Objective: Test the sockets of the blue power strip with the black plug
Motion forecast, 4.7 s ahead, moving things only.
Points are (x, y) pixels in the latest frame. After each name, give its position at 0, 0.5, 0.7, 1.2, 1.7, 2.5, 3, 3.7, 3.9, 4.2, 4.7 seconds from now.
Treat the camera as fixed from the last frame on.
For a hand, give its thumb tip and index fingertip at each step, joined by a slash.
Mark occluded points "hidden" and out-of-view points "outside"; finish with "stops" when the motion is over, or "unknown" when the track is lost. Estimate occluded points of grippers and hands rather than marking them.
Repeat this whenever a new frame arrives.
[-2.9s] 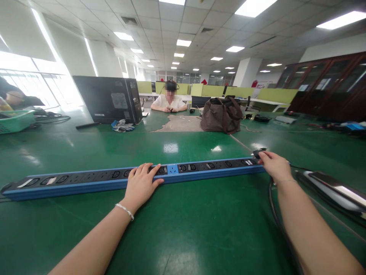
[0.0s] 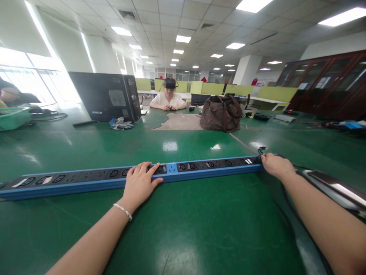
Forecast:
black plug with cord: (260, 158) (259, 158) (261, 158) (261, 159) (275, 152) (281, 156) (272, 157) stops
right hand: (262, 156)/(266, 161) (262, 156)/(267, 160) (260, 158)/(266, 160) (261, 159)/(265, 163) (267, 157)/(266, 162) (282, 158)/(281, 165) (274, 155)/(276, 160) (270, 157)/(273, 160) unknown

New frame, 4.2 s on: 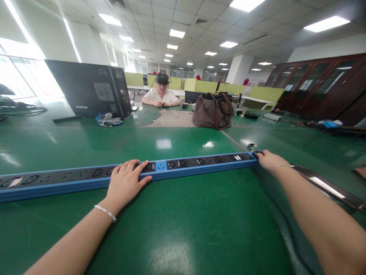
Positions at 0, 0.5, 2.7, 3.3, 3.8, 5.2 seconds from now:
black plug with cord: (258, 154) (256, 153) (267, 146) (230, 154) stops
right hand: (256, 152)/(260, 155) (256, 151)/(260, 156) (264, 146)/(262, 153) (231, 153)/(232, 152) stops

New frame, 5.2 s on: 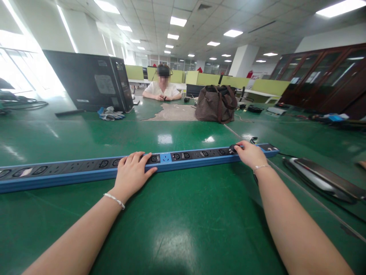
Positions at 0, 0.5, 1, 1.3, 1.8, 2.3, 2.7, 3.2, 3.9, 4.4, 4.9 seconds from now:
black plug with cord: (233, 147) (233, 148) (234, 148) (233, 148) (233, 148) (234, 148) (234, 146) (231, 146) (208, 145) (199, 150) (198, 151)
right hand: (235, 147)/(236, 146) (232, 149)/(233, 148) (232, 148)/(232, 147) (232, 149)/(231, 147) (231, 148)/(237, 150) (233, 147)/(239, 148) (236, 145)/(241, 149) (234, 144)/(237, 149) (211, 147)/(207, 144) (202, 151)/(200, 148) (198, 152)/(197, 151)

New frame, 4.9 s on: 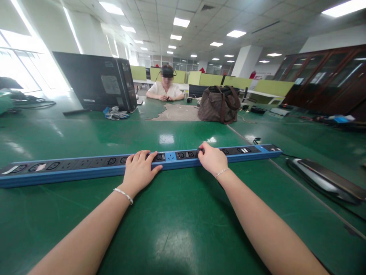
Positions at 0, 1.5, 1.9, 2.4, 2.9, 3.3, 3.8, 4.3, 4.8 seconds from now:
black plug with cord: (201, 150) (201, 151) (220, 131) (200, 147) (186, 151) (179, 152) (172, 155) stops
right hand: (202, 152)/(200, 150) (200, 152)/(199, 150) (216, 136)/(215, 133) (201, 147)/(200, 145) (188, 149)/(187, 148) (179, 150)/(180, 147) (172, 151)/(173, 150) (169, 152)/(170, 151) (170, 153)/(170, 153)

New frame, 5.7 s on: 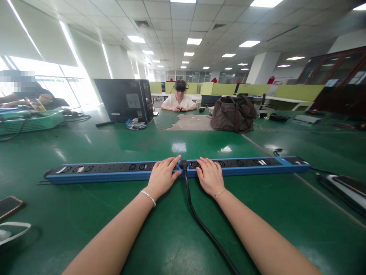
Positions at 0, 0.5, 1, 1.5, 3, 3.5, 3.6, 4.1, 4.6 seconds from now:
black plug with cord: (184, 164) (185, 163) (184, 164) (176, 155) (149, 163) (150, 164) stops
left hand: (180, 172)/(181, 157) (186, 168)/(189, 160) (184, 167)/(187, 161) (179, 157)/(178, 150) (152, 165)/(151, 157) (155, 167)/(153, 160) stops

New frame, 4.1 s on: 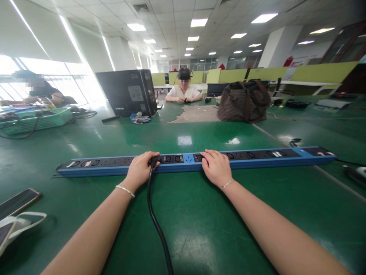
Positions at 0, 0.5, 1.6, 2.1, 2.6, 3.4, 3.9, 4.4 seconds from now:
black plug with cord: (154, 160) (155, 159) (155, 159) (140, 146) (127, 145) (108, 152) (101, 157) (100, 159)
left hand: (159, 162)/(158, 155) (161, 162)/(159, 154) (160, 162)/(158, 154) (148, 150)/(142, 142) (133, 148)/(129, 141) (114, 154)/(111, 147) (106, 158)/(103, 151) (104, 162)/(103, 154)

